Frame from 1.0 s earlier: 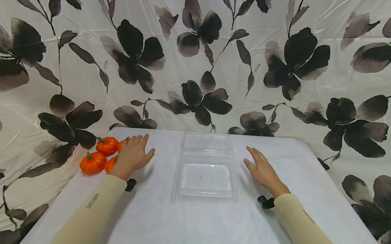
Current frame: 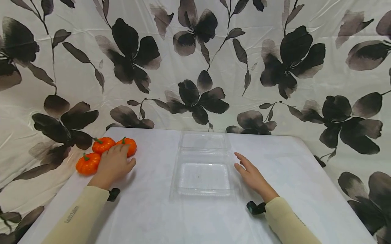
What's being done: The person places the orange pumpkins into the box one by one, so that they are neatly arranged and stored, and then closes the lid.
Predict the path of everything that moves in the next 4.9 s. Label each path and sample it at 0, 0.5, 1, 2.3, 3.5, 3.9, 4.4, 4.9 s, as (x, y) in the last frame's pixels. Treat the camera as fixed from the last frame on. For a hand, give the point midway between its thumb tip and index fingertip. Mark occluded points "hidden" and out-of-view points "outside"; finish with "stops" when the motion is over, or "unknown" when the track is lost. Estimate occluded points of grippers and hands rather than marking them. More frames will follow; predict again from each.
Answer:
small orange pumpkin: (110, 165) (110, 165) (124, 161) (122, 165) (146, 161) (154, 161) (160, 161) (168, 160)
left hand: (127, 152) (122, 157) (119, 158) (116, 159) (136, 156) (143, 156) (149, 155) (158, 154)

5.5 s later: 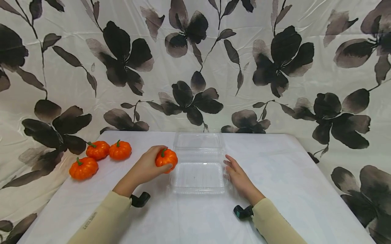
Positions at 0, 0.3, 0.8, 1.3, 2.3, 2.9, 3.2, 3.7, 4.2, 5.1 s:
small orange pumpkin: (166, 160) (174, 161) (185, 162) (196, 165) (210, 171) (214, 175) (215, 176) (216, 177) (216, 177) (213, 177)
left hand: (164, 156) (172, 156) (183, 157) (193, 161) (208, 169) (212, 172) (213, 173) (214, 174) (215, 173) (203, 164)

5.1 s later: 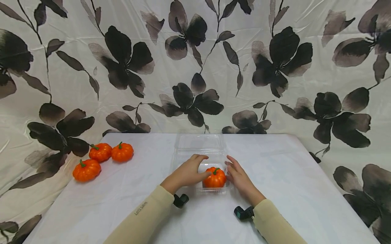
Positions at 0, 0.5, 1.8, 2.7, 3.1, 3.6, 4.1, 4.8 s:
left hand: (204, 165) (195, 160) (163, 158) (141, 158) (132, 158) (121, 158) (112, 158) (101, 158)

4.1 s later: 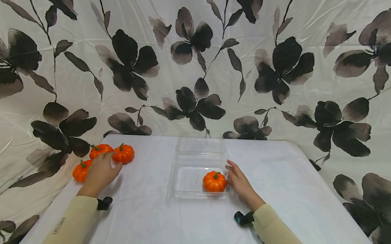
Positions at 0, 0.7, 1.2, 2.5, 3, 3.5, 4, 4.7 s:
small orange pumpkin: (82, 172) (82, 172) (82, 172) (90, 168) (91, 168) (85, 170) (95, 166) (105, 165)
left hand: (114, 159) (102, 159) (95, 159) (85, 162) (84, 163) (84, 166) (90, 163) (98, 161)

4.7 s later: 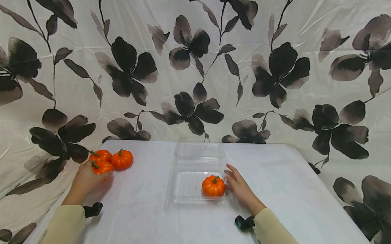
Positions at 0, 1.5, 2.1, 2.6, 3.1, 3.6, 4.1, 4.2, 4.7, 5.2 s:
small orange pumpkin: (102, 170) (127, 168) (135, 168) (144, 166) (156, 164) (165, 165) (174, 167) (176, 168) (183, 171) (189, 177)
left hand: (97, 166) (124, 165) (133, 165) (143, 162) (154, 160) (162, 162) (172, 165) (173, 165) (180, 171) (185, 177)

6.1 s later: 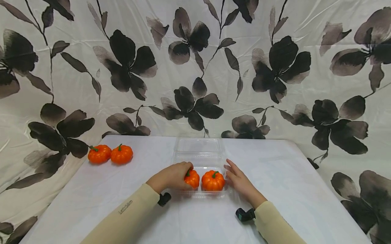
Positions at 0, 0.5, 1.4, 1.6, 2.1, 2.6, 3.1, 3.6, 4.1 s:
left hand: (188, 179) (188, 178) (179, 163) (176, 162) (167, 157) (154, 155) (144, 154) (137, 153) (129, 153)

